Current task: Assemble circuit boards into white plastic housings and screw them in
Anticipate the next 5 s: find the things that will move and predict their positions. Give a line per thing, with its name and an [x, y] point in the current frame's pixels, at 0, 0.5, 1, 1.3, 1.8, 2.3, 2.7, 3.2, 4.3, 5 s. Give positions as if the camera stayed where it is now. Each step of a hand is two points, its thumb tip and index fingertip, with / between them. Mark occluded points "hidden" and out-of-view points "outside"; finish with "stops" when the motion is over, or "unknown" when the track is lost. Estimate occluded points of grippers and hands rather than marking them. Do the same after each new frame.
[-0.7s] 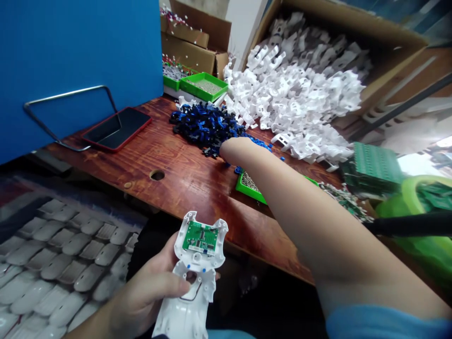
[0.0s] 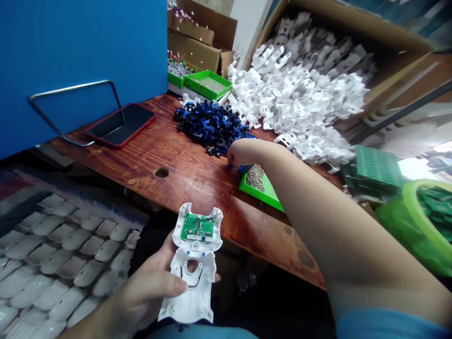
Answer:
white plastic housing with green circuit board: [194, 254] [210, 257] [256, 280] [267, 284] [277, 291] [267, 290] [268, 294] [272, 293] [265, 277] [288, 315]
small blue plastic button: [231, 162] [231, 181] [265, 292] [277, 294] [272, 296] [268, 298] [268, 306] [272, 305] [267, 289] [281, 328]
left hand: [183, 289]/[202, 231] [225, 280]/[205, 230] [281, 295]/[245, 236] [292, 300]/[253, 241] [291, 313]/[272, 259] [299, 318]/[252, 259] [295, 295]/[251, 253] [294, 294]/[255, 252] [274, 285]/[252, 237] outside
right hand: [238, 167]/[234, 168] [240, 181]/[234, 183] [279, 296]/[268, 290] [287, 300]/[275, 294] [301, 328]/[289, 307] [403, 309]/[405, 305] [382, 252]/[372, 246] [373, 235]/[367, 231] outside outside

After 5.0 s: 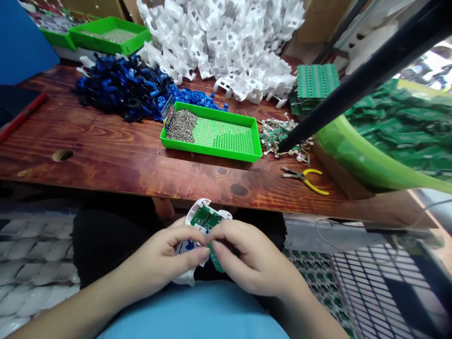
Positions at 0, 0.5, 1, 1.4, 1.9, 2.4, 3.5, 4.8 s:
white plastic housing with green circuit board: [199, 235] [197, 232] [194, 231] [189, 225] [183, 219] [183, 219] [189, 214] [199, 179]
small blue plastic button: [190, 246] hidden hidden hidden hidden hidden [187, 221] [199, 186]
small circuit board with red and white wire: [216, 257] [211, 245] [206, 239] [202, 225] [201, 234] [198, 234] [229, 203] [243, 173]
left hand: [208, 249]/[209, 251] [205, 239]/[206, 239] [202, 233]/[202, 234] [195, 224]/[195, 221] [191, 239]/[196, 224] [186, 237]/[194, 230] [190, 216]/[184, 180] [117, 111]/[117, 111]
right hand: [217, 248]/[206, 249] [214, 238]/[199, 225] [212, 237]/[202, 223] [210, 241]/[207, 228] [215, 238]/[208, 221] [213, 239]/[205, 236] [236, 217]/[232, 208] [246, 185]/[246, 175]

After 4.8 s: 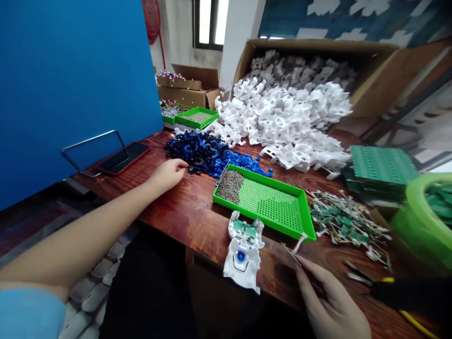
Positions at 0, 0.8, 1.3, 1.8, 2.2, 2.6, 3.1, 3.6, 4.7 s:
small circuit board with red and white wire: [292, 255] [292, 254] [308, 263] [265, 294] [257, 303] [250, 309] [247, 313] [247, 310] [239, 300]
dark blue plastic bracket: hidden [182, 168] [217, 226] [252, 302] [241, 300] [237, 302] [235, 305] [241, 320] [239, 317]
left hand: [190, 168]/[189, 167] [186, 171]/[184, 167] [213, 253]/[229, 244] [236, 305]/[233, 285] [246, 313]/[255, 302] [245, 317]/[253, 307] [241, 319]/[250, 307] [243, 319]/[249, 308] [233, 303]/[236, 292]
right hand: [296, 274]/[296, 259] [300, 274]/[299, 257] [318, 281]/[326, 269] [280, 317]/[289, 311] [272, 323]/[274, 313] [267, 337]/[264, 319] [269, 334]/[261, 321] outside/[251, 314] outside/[248, 305]

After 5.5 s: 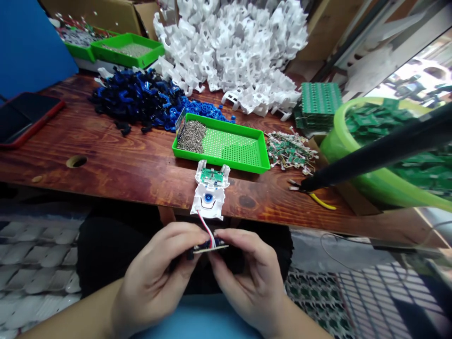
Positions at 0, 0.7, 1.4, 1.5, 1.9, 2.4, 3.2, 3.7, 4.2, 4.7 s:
white plastic housing with green circuit board: [210, 190] [210, 190] [210, 190] [210, 190] [210, 190] [210, 190] [209, 192] [206, 198] [206, 217] [204, 224]
small circuit board with red and white wire: [210, 249] [208, 264] [209, 274] [208, 279] [208, 283] [208, 248] [217, 186] [213, 204] [204, 228] [204, 234]
dark blue plastic bracket: [201, 248] [211, 250] [214, 257] [213, 260] [214, 265] [208, 258] [217, 193] [213, 214] [205, 239] [205, 246]
left hand: [191, 253]/[210, 240] [182, 260]/[212, 252] [180, 269]/[208, 265] [178, 270]/[209, 267] [183, 274]/[206, 268] [203, 251]/[211, 247] [189, 214]/[201, 219] [205, 225]/[216, 222] [207, 256]/[212, 224] [206, 260]/[212, 215]
right hand: [219, 258]/[231, 235] [222, 276]/[217, 266] [230, 273]/[231, 262] [229, 272]/[228, 265] [226, 277]/[223, 276] [217, 266]/[218, 245] [220, 198]/[224, 179] [219, 221]/[217, 198] [216, 247]/[208, 221] [217, 251]/[208, 231]

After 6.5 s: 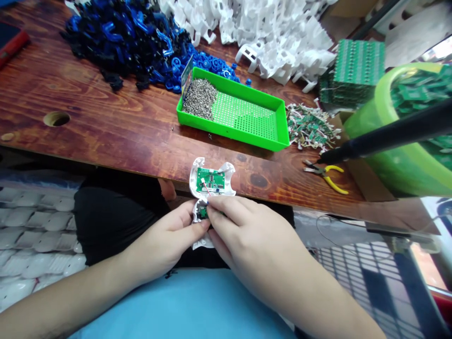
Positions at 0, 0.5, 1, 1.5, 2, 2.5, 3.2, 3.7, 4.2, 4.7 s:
white plastic housing with green circuit board: [210, 199] [212, 201] [223, 210] [219, 207] [220, 211] [215, 206] [210, 203] [220, 192] [231, 169] [230, 168]
small circuit board with red and white wire: [204, 211] [210, 210] [220, 222] [217, 217] [216, 220] [212, 216] [206, 215] [218, 201] [230, 177] [228, 175]
dark blue plastic bracket: hidden [211, 220] [213, 223] [215, 226] [216, 230] [214, 224] [208, 223] [219, 209] [231, 183] [230, 180]
black electric screwdriver: [395, 135] [395, 135] [395, 135] [395, 135] [395, 135] [395, 135] [395, 135] outside outside outside
left hand: [213, 217]/[220, 201] [211, 214]/[217, 204] [215, 228]/[226, 198] [214, 221]/[222, 196] [213, 224]/[219, 197] [215, 219]/[216, 198] [215, 219]/[216, 198] [238, 212]/[237, 200] [246, 185]/[247, 175] [250, 172]/[239, 174]
right hand: [210, 227]/[208, 219] [240, 214]/[237, 188] [219, 224]/[237, 200] [222, 223]/[234, 197] [225, 221]/[234, 200] [218, 229]/[229, 197] [215, 236]/[212, 220] [423, 109]/outside [411, 3]/[410, 12] [322, 12]/[328, 19]

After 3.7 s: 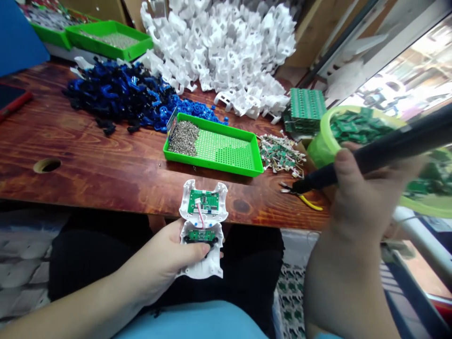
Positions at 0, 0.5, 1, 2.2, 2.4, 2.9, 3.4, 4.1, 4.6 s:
white plastic housing with green circuit board: [203, 225] [213, 200] [213, 199] [212, 200] [211, 202] [212, 205] [211, 207] [209, 202] [209, 201]
small circuit board with red and white wire: [201, 234] [212, 208] [211, 206] [210, 206] [210, 208] [210, 211] [210, 213] [207, 208] [207, 207]
dark blue plastic bracket: [203, 242] [213, 213] [212, 211] [212, 211] [211, 213] [211, 215] [210, 218] [208, 213] [208, 212]
black electric screwdriver: [381, 153] [345, 86] [291, 77] [307, 83] [299, 91] [267, 121] [261, 126] [282, 74] [285, 78]
left hand: [219, 244]/[219, 231] [226, 215]/[228, 204] [228, 204]/[222, 202] [224, 202]/[224, 199] [221, 204]/[222, 199] [220, 208]/[223, 203] [219, 209]/[219, 199] [218, 211]/[219, 198] [218, 213]/[222, 196]
right hand: [339, 151]/[362, 137] [310, 92]/[313, 94] [265, 87]/[270, 90] [299, 69]/[299, 77] unknown

